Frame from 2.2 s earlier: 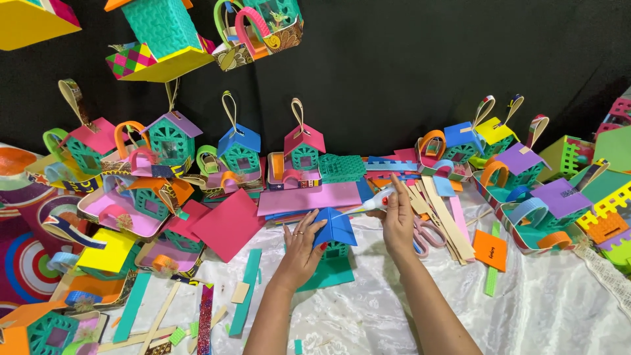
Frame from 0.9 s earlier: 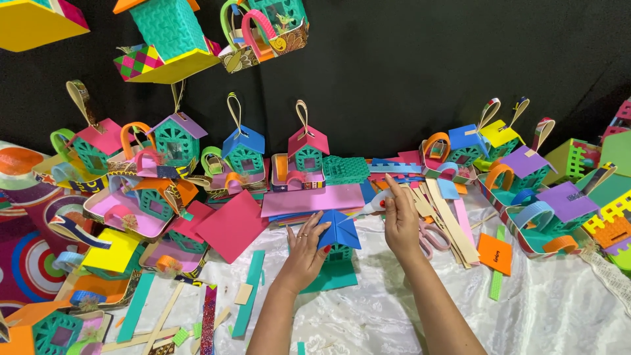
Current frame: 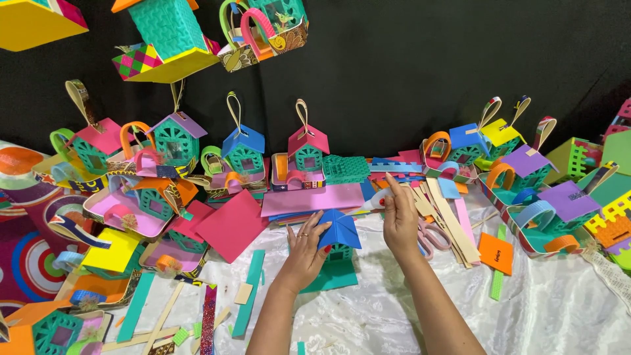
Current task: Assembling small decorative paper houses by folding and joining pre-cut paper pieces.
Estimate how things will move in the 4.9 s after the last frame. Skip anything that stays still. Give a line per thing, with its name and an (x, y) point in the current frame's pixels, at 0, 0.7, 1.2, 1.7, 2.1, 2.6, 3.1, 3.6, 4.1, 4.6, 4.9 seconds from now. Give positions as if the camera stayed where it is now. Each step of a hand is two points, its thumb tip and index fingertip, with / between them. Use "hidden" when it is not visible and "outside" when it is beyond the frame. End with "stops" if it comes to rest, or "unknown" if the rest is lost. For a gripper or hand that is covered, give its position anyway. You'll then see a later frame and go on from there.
right hand: (391, 197)/(389, 176) (390, 196)/(389, 176) (386, 197)/(383, 177) (384, 200)/(381, 179) (387, 201)/(385, 180) (389, 199)/(384, 178) (386, 201)/(383, 179) (384, 202)/(378, 180) (382, 203)/(376, 181) (381, 204)/(375, 181) (388, 199)/(385, 177)

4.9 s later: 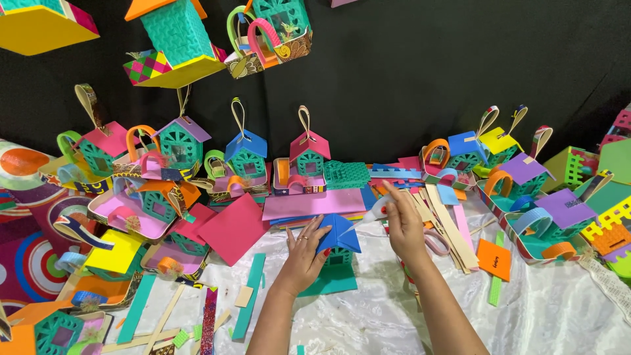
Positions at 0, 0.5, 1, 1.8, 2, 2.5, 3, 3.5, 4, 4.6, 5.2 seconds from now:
small white glue bottle: (380, 209) (394, 214) (393, 213) (384, 216) (383, 217) (380, 212) (378, 211) (376, 210) (375, 210) (383, 213) (391, 210)
left hand: (328, 249)/(332, 227) (330, 249)/(335, 230) (329, 251)/(335, 234) (329, 251)/(335, 239) (329, 253)/(332, 236) (328, 253)/(330, 239) (327, 252)/(330, 240) (327, 252)/(330, 240) (327, 252)/(330, 240) (323, 252)/(322, 232) (329, 252)/(332, 232)
right hand: (389, 204)/(386, 182) (401, 211)/(402, 211) (395, 213)/(401, 213) (374, 218)/(381, 212) (373, 219)/(380, 213) (384, 219)/(373, 205) (378, 218)/(365, 209) (380, 219)/(367, 204) (376, 226)/(365, 203) (373, 218)/(379, 209) (379, 213)/(394, 198)

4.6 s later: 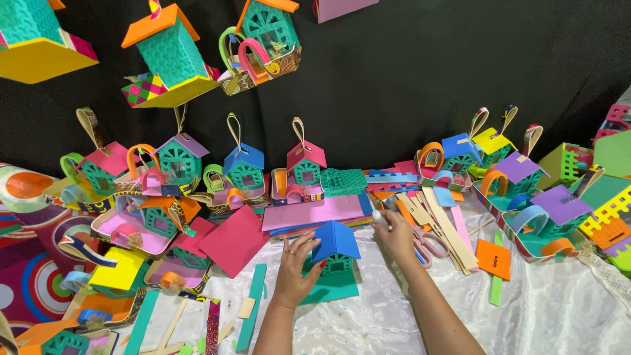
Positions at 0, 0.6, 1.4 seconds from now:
left hand: (322, 260)/(320, 241) (328, 260)/(330, 240) (325, 229)/(326, 222)
right hand: (371, 224)/(376, 215) (376, 219)/(391, 203) (339, 229)/(333, 222)

